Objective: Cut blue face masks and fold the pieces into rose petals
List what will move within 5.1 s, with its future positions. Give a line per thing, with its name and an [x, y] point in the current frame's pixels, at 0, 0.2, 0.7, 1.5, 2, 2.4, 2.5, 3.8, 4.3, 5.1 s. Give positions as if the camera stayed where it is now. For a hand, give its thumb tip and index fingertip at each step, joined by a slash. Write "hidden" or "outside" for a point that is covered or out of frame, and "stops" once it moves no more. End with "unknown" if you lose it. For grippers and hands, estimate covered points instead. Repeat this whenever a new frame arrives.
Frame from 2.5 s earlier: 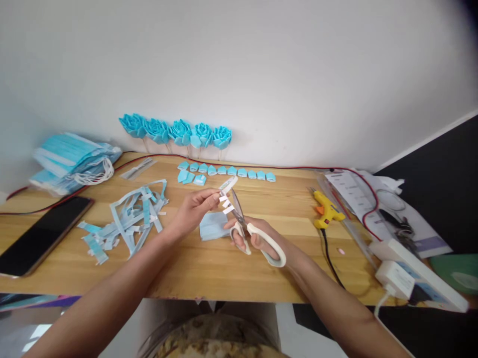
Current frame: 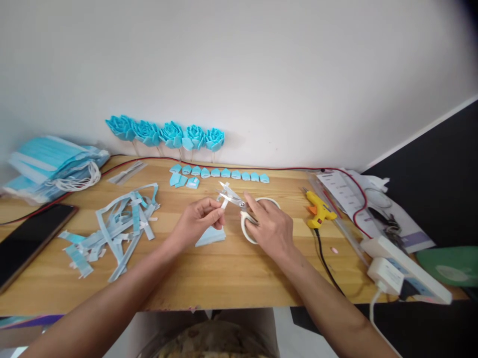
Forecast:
white-handled scissors: [247, 207] [248, 207] [282, 191] [285, 189] [254, 210] [262, 206] [269, 207] [253, 254] stops
thin white tape roll: [226, 191] [226, 193] [223, 196] [262, 200] stops
left hand: [227, 210]/[221, 216] [226, 210]/[221, 216] [226, 214]/[224, 220] [250, 210]/[253, 209] [230, 198]/[231, 191] [212, 178]/[211, 181] [204, 179]/[201, 184] [241, 239]/[231, 254] [254, 290]/[257, 287] [252, 282]/[247, 289]
right hand: [249, 211]/[244, 195] [250, 211]/[243, 195] [269, 196]/[278, 172] [272, 197]/[272, 176] [250, 213]/[244, 194] [252, 211]/[246, 192] [262, 204]/[246, 198] [243, 242]/[239, 244] [254, 219]/[250, 222] [250, 223]/[246, 224]

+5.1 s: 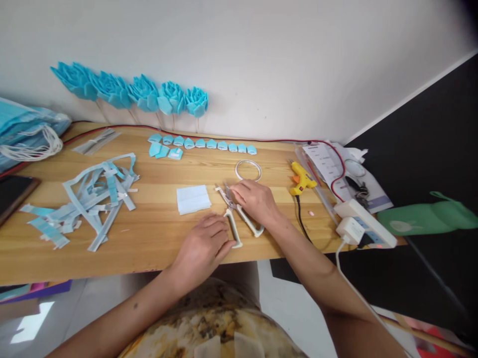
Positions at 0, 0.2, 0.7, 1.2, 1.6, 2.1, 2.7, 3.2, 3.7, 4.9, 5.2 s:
left hand: [236, 240]/[231, 247] [235, 240]/[231, 245] [235, 240]/[230, 247] [234, 241]/[230, 246] [234, 241]/[230, 247] [233, 240]/[231, 245] [232, 242]/[231, 248] [230, 232]/[230, 232] [235, 236]/[236, 237] [198, 175]/[201, 183] [197, 170]/[203, 179]
right hand: [235, 190]/[232, 192] [235, 190]/[232, 193] [234, 192]/[228, 192] [239, 190]/[230, 188] [236, 190]/[225, 187] [234, 191]/[224, 184] [251, 182]/[250, 182] [253, 190]/[251, 190] [249, 214]/[246, 201] [202, 200]/[202, 207] [202, 198]/[203, 205]

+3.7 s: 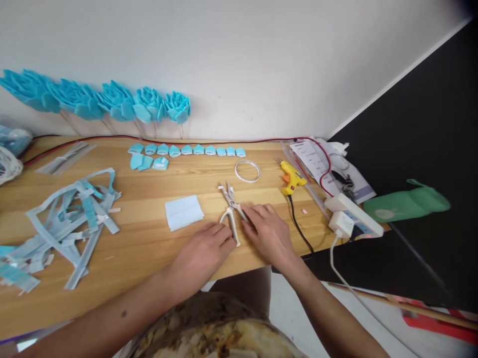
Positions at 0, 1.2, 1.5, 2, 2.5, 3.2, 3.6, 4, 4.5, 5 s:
blue and white mask piece: [184, 212] [181, 213] [182, 211] [193, 190] [196, 189] [187, 186] [190, 189] [183, 184] stops
left hand: [232, 246]/[233, 248] [187, 187]/[191, 195] [185, 182]/[193, 189] [187, 188]/[187, 195] [186, 185]/[183, 199] [169, 174]/[177, 159] [180, 186]/[181, 163] [172, 179]/[172, 156] [175, 180]/[174, 156] [177, 181]/[177, 158]
right hand: [245, 220]/[240, 207] [193, 212]/[195, 219] [193, 211]/[195, 217] [202, 180]/[199, 190] [200, 184]/[201, 186] [199, 192]/[188, 195] [197, 194]/[187, 197] [210, 186]/[192, 178] [197, 188]/[194, 190] [199, 186]/[201, 186]

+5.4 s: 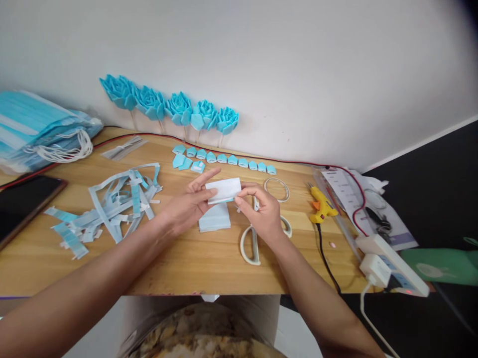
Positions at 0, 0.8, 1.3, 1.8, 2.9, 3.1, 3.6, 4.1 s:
blue and white mask piece: [223, 190] [226, 190] [229, 190] [230, 189] [236, 195] stops
left hand: [221, 190]/[221, 168] [230, 199]/[225, 172] [227, 197]/[224, 168] [230, 195]/[224, 210] [233, 199]/[226, 215] [234, 202]/[227, 213] stops
right hand: [237, 198]/[238, 197] [238, 196]/[241, 184] [232, 202]/[234, 179] stops

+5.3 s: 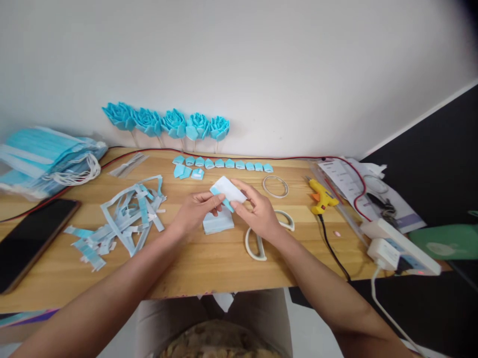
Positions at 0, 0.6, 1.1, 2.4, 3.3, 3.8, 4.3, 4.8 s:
blue and white mask piece: [227, 192] [224, 194] [223, 189] [225, 191] [229, 193] [229, 193] [235, 204] [234, 206]
left hand: [227, 195]/[223, 208] [225, 194]/[221, 205] [224, 192]/[221, 206] [229, 198]/[229, 206] [228, 198]/[224, 208] [227, 196]/[221, 208] [234, 209]/[225, 218] [231, 206]/[225, 217]
right hand: [235, 202]/[232, 180] [233, 205]/[227, 207] [232, 203]/[228, 203] [234, 198]/[234, 199] [234, 202]/[231, 179] [229, 210]/[225, 185] [232, 204]/[229, 191] [234, 201]/[235, 198]

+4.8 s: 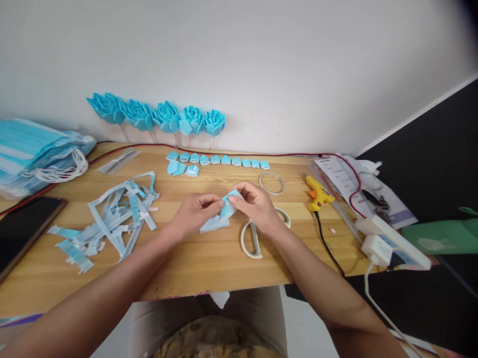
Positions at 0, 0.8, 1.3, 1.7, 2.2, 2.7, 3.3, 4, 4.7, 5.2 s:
blue and white mask piece: [229, 203] [225, 207] [225, 203] [227, 195] [220, 186] [218, 187] [219, 187] [219, 188] [230, 190] [228, 191]
left hand: [226, 203]/[220, 214] [227, 200]/[217, 213] [223, 194]/[213, 212] [223, 193]/[215, 212] [219, 188]/[217, 203] [218, 188]/[220, 199] [220, 191]/[222, 200] [224, 196]/[224, 206] [225, 195]/[223, 201] [224, 195]/[219, 206]
right hand: [229, 198]/[230, 195] [233, 201]/[227, 199] [233, 202]/[223, 190] [239, 187]/[231, 179] [220, 207]/[226, 191] [233, 198]/[225, 203] [226, 203]/[223, 205] [229, 197]/[230, 197] [229, 200]/[225, 189] [226, 204]/[225, 186]

